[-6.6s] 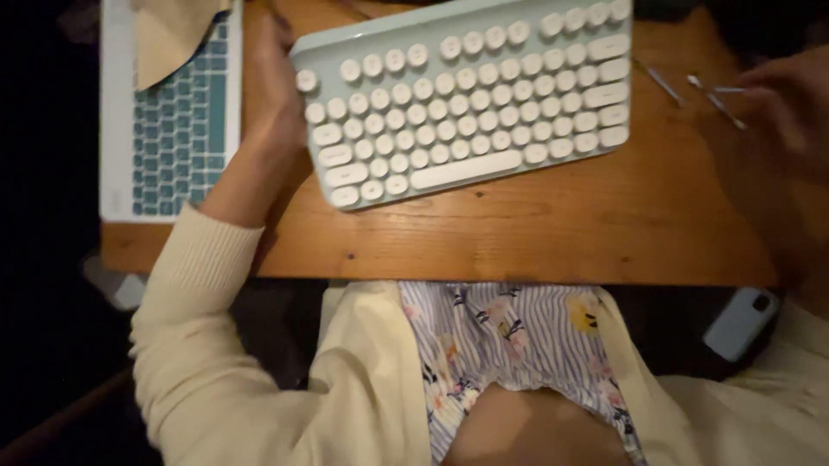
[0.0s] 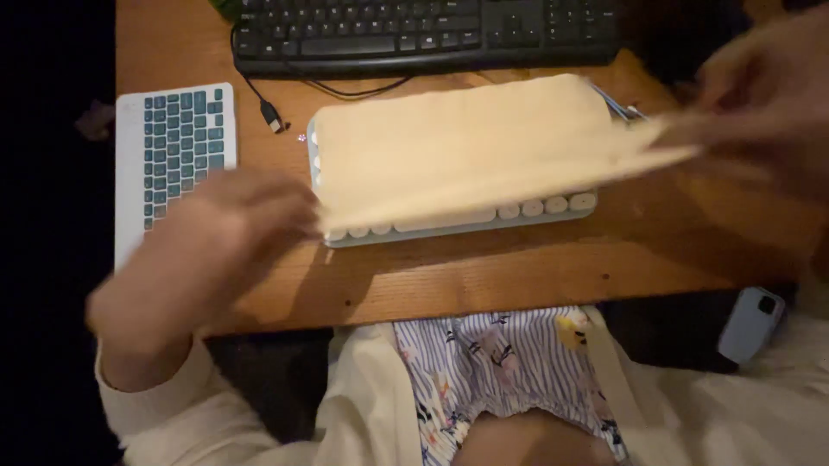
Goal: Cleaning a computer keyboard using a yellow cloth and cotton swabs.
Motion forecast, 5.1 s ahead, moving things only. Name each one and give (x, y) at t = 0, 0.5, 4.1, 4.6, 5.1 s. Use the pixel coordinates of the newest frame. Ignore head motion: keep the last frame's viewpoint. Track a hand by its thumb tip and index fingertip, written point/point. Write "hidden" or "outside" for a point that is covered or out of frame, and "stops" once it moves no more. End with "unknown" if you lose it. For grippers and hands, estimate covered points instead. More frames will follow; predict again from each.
yellow cloth: (473, 149) (469, 136) (543, 115) (480, 85) (460, 176)
left hand: (297, 230)/(302, 208) (333, 123)/(329, 121) (427, 138)/(448, 86) (334, 133)/(340, 122) (353, 257)/(382, 227)

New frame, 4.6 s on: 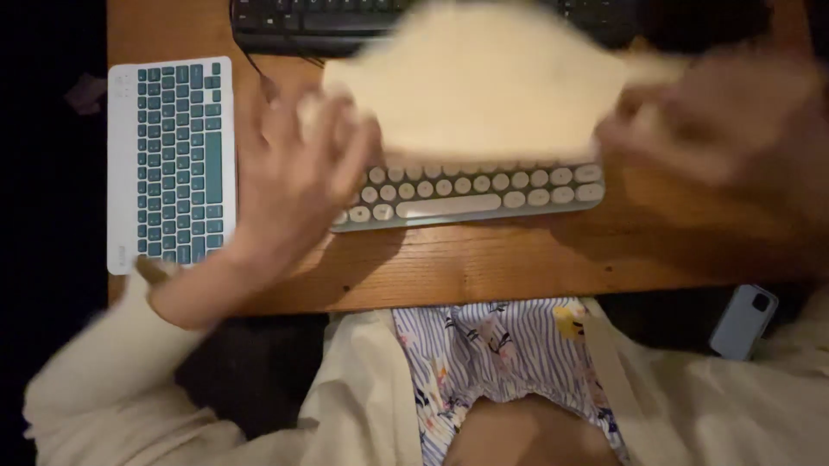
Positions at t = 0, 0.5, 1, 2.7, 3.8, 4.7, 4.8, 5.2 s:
mint keyboard with round white keys: (464, 166) (464, 166) (464, 166) (451, 148) (456, 148) (457, 141) (456, 142) (457, 150)
yellow cloth: (486, 88) (463, 178) (476, 146) hidden (336, 96) (336, 67) (336, 45) (344, 83)
left hand: (341, 131)/(347, 120) (354, 255)/(384, 226) (360, 144)/(346, 133) (317, 104)/(311, 92) (330, 122)/(333, 101) (328, 119)/(329, 95) (329, 120)/(329, 95) (330, 124)/(332, 105)
right hand: (626, 174)/(594, 159) (601, 242)/(571, 235) (561, 114)/(558, 83) unknown

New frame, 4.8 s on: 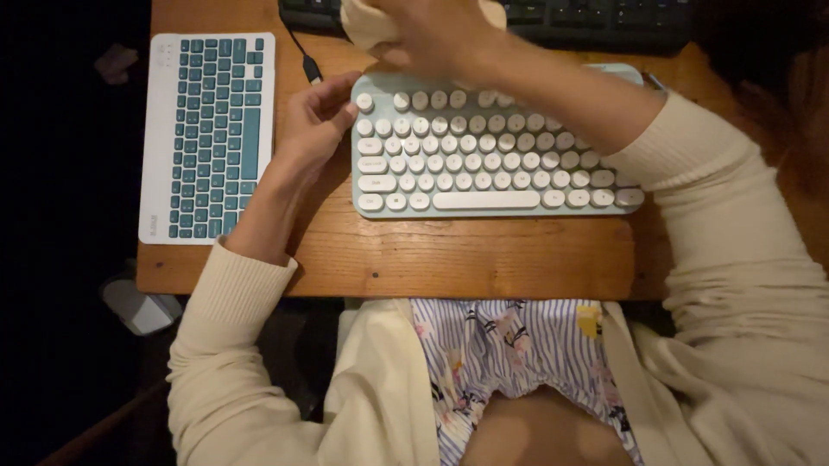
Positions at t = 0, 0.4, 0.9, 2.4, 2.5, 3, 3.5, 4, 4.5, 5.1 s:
yellow cloth: (376, 23) (381, 69) (465, 47) (632, 92) (636, 93) (678, 90) (548, 44) (499, 74) (519, 93) (573, 76)
right hand: (378, 64)/(368, 17) (398, 79)/(379, 74) (486, 73)/(467, 58) (655, 102)/(639, 94) (662, 104)/(645, 89) (712, 109)/(689, 80) (568, 68)/(549, 37) (519, 97)/(482, 77) (555, 108)/(497, 71) (581, 109)/(556, 50)

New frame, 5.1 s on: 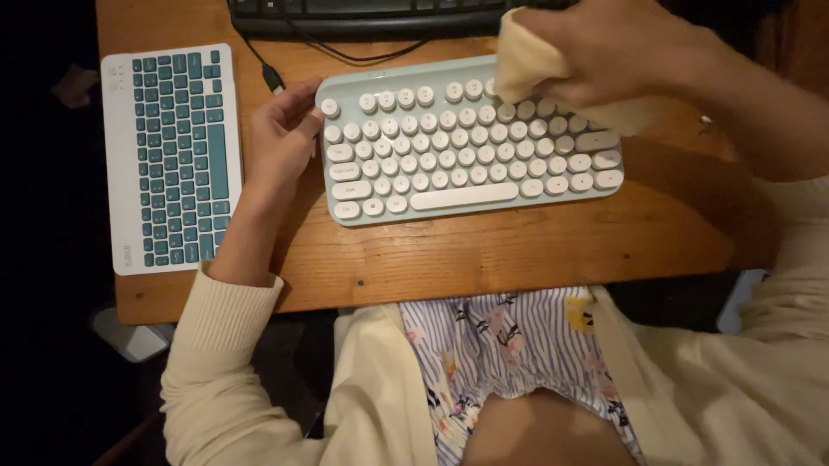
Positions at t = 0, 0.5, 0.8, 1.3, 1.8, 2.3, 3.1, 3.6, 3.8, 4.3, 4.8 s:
yellow cloth: (534, 62) (433, 55) (383, 76) (384, 75) (414, 72) (452, 65) (450, 58) (418, 82) (446, 69) (564, 273) (579, 288)
left hand: (321, 110)/(320, 83) (325, 110)/(325, 85) (326, 111)/(325, 86) (324, 114)/(323, 89) (326, 112)/(326, 87) (325, 112)/(325, 86) (323, 113)/(323, 87) (324, 115)/(323, 87) (322, 113)/(319, 85) (392, 198)/(378, 165) (424, 209)/(377, 157)
right hand: (546, 95)/(514, 38) (420, 89)/(396, 32) (365, 114)/(335, 45) (351, 80)/(355, 24) (389, 101)/(376, 27) (412, 89)/(412, 29) (420, 84)/(424, 9) (422, 114)/(399, 76) (455, 125)/(439, 59) (568, 270)/(543, 263) (522, 205)/(515, 139)

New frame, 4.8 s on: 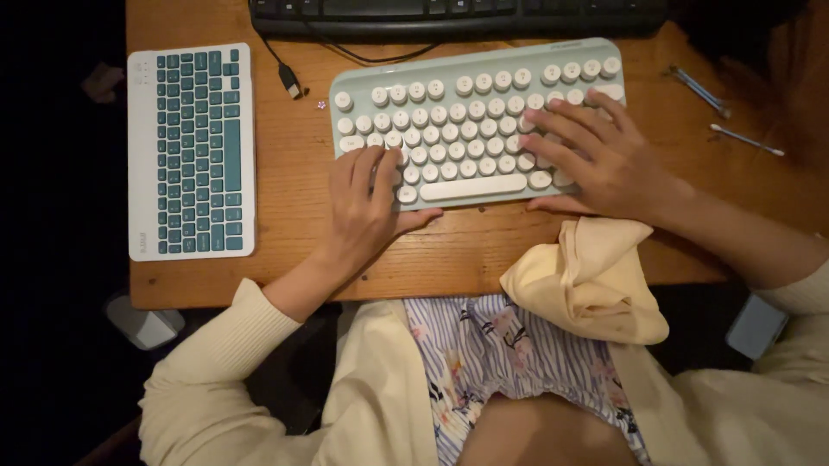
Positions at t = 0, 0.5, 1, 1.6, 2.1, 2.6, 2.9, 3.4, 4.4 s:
yellow cloth: (589, 282) (589, 282) (589, 282) (589, 282) (589, 282) (589, 282) (571, 308) (631, 113) (589, 124)
left hand: (436, 207)/(393, 153) (438, 204)/(397, 156) (441, 211)/(384, 154) (434, 200)/(392, 156) (433, 199)/(400, 156) (366, 145)/(333, 106) (317, 88)/(317, 77) (418, 150)/(393, 92) (505, 209)/(509, 124)
right hand: (534, 207)/(529, 141) (535, 199)/(552, 135) (530, 198)/(526, 145) (509, 185)/(507, 146) (527, 170)/(518, 144) (560, 205)/(526, 160) (582, 321)/(527, 270) (642, 166)/(624, 91) (606, 133)/(583, 100)

